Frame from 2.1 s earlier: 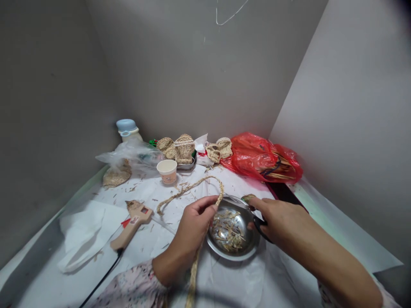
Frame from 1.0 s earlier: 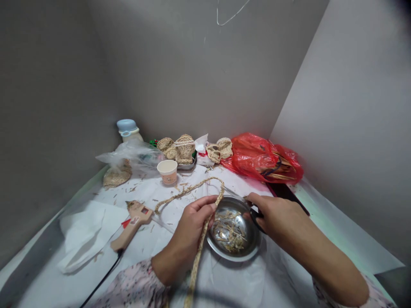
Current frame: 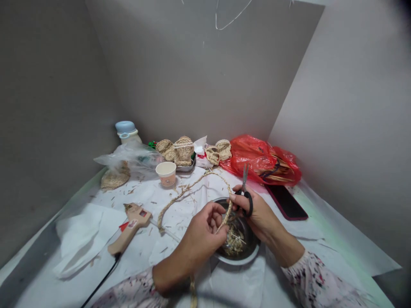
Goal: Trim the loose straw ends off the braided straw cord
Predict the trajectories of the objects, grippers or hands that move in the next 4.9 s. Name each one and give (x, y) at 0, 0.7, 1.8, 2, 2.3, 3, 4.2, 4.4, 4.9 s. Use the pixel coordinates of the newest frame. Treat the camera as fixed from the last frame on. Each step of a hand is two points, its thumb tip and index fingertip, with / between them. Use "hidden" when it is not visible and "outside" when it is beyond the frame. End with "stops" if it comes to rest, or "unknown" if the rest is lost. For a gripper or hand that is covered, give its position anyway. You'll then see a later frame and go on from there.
braided straw cord: (227, 214) (230, 217) (224, 211) (225, 210) (227, 208) (223, 211) (225, 209) (217, 204) (224, 208)
left hand: (229, 229)/(226, 216) (231, 223)/(235, 225) (221, 224)/(225, 215) (220, 221)/(227, 215) (223, 218)/(229, 213) (222, 218)/(222, 217) (222, 216)/(221, 210) (219, 211)/(216, 205) (220, 214)/(224, 210)

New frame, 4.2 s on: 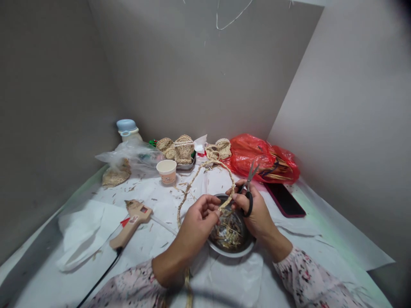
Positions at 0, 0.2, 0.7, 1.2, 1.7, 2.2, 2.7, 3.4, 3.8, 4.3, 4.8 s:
braided straw cord: (225, 204) (217, 199) (223, 203) (223, 202) (230, 208) (224, 203) (213, 196) (215, 198) stops
black-handled scissors: (247, 188) (245, 189) (241, 189) (241, 190) (247, 185) (245, 187) (237, 208) (236, 213) (237, 214) (240, 217) (246, 212)
left hand: (222, 211)/(220, 205) (218, 206)/(215, 201) (220, 209)/(223, 206) (220, 209)/(223, 212) (226, 216)/(230, 215) (224, 211)/(227, 211) (215, 204)/(213, 210) (216, 208)/(213, 212) (218, 209)/(215, 213) (218, 211)/(216, 215) (217, 207)/(220, 215)
right hand: (233, 194)/(237, 186) (230, 194)/(236, 185) (227, 196)/(232, 188) (225, 198)/(232, 190) (234, 189)/(238, 184) (231, 191)/(236, 186) (254, 225)/(241, 215) (252, 222)/(241, 219) (254, 224)/(243, 222) (255, 226)/(245, 224) (251, 222)/(248, 217)

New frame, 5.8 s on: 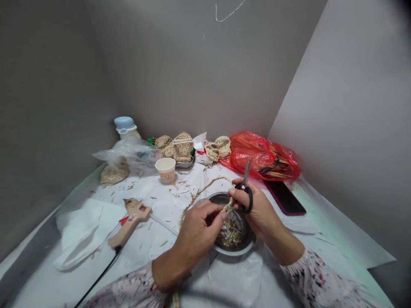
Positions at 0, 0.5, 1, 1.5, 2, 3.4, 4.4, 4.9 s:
braided straw cord: (227, 206) (223, 203) (224, 205) (225, 204) (225, 204) (223, 205) (217, 199) (216, 197)
black-handled scissors: (244, 186) (245, 185) (245, 187) (249, 186) (249, 186) (250, 186) (248, 193) (245, 209)
left hand: (224, 215)/(229, 216) (219, 210)/(224, 206) (221, 211)/(224, 214) (223, 213)/(225, 215) (221, 209)/(224, 213) (220, 206)/(227, 208) (216, 205)/(214, 208) (215, 204)/(213, 208)
right hand: (232, 193)/(233, 184) (234, 189)/(237, 184) (230, 191)/(236, 186) (234, 189)/(240, 185) (235, 188)/(239, 185) (237, 187)/(241, 183) (235, 195)/(239, 185) (260, 217)/(249, 212)

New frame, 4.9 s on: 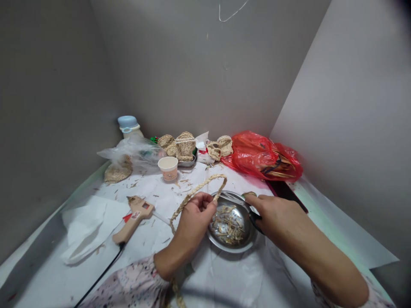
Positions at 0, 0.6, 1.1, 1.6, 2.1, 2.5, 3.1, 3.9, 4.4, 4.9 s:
braided straw cord: (218, 194) (219, 195) (222, 197) (226, 201) (226, 198) (234, 198) (226, 199) (228, 201) (225, 200) (232, 205)
black-handled scissors: (247, 207) (245, 208) (246, 210) (254, 186) (253, 179) (249, 181) (249, 183) (248, 185) stops
left hand: (217, 201)/(215, 205) (218, 202)/(215, 206) (221, 204)/(217, 208) (223, 210)/(223, 211) (212, 190)/(210, 179) (233, 205)/(236, 203) (229, 206)/(229, 199) (224, 215)/(232, 201) (226, 206)/(228, 200) (228, 215)/(234, 210)
right hand: (262, 214)/(250, 210) (257, 215)/(250, 215) (260, 218)/(251, 217) (248, 196)/(245, 180) (241, 182)/(241, 178) (237, 189)/(238, 179) (235, 187)/(238, 181) (235, 188)/(237, 181) stops

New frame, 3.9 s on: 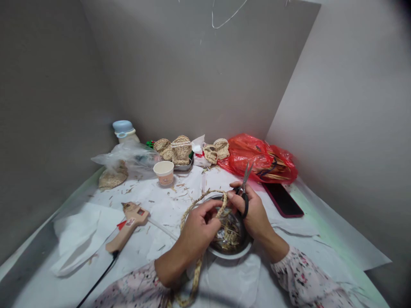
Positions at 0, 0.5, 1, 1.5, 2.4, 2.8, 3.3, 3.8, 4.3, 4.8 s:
braided straw cord: (223, 207) (219, 206) (227, 212) (216, 203) (208, 211) (206, 213) (208, 216) (211, 219) (206, 219) (206, 220)
black-handled scissors: (243, 190) (239, 193) (241, 191) (238, 192) (232, 203) (233, 202) (236, 199) (243, 193) (231, 201) (231, 198)
left hand: (219, 221)/(227, 207) (221, 212)/(223, 205) (223, 222)/(229, 216) (217, 208)/(220, 204) (212, 202)/(212, 199) (209, 204)/(213, 202) (212, 206)/(217, 203) (216, 208)/(221, 202) (211, 204)/(213, 195) (212, 205)/(216, 198)
right hand: (229, 194)/(232, 186) (226, 199)/(230, 190) (228, 196)/(231, 187) (226, 199)/(228, 190) (243, 211)/(234, 207) (248, 209)/(234, 204) (248, 202)/(236, 200) (237, 201)/(236, 193) (232, 207)/(228, 199) (231, 202)/(230, 196)

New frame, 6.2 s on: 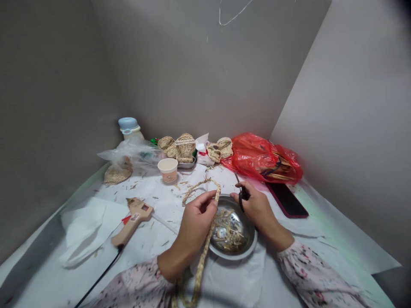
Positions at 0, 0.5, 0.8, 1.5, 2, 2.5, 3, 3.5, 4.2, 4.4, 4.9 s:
braided straw cord: (213, 214) (212, 209) (211, 215) (217, 201) (232, 209) (226, 202) (204, 215) (207, 217) (214, 198) stops
black-handled scissors: (242, 190) (232, 200) (232, 200) (244, 188) (246, 186) (247, 184) (245, 202) (240, 202) (241, 203) stops
left hand: (219, 201)/(219, 192) (217, 199)/(216, 194) (218, 200)/(216, 195) (219, 203)/(219, 197) (229, 214)/(234, 212) (229, 208)/(227, 211) (220, 200)/(216, 208) (218, 200)/(212, 208) (216, 204)/(213, 212) stops
right hand: (234, 194)/(235, 187) (235, 206)/(230, 198) (242, 207)/(230, 199) (232, 196)/(233, 187) (234, 193)/(236, 185) (234, 190)/(237, 183) (248, 214)/(243, 210) (254, 209)/(243, 207) (255, 211)/(244, 209) (256, 212)/(244, 207) (252, 212)/(246, 213)

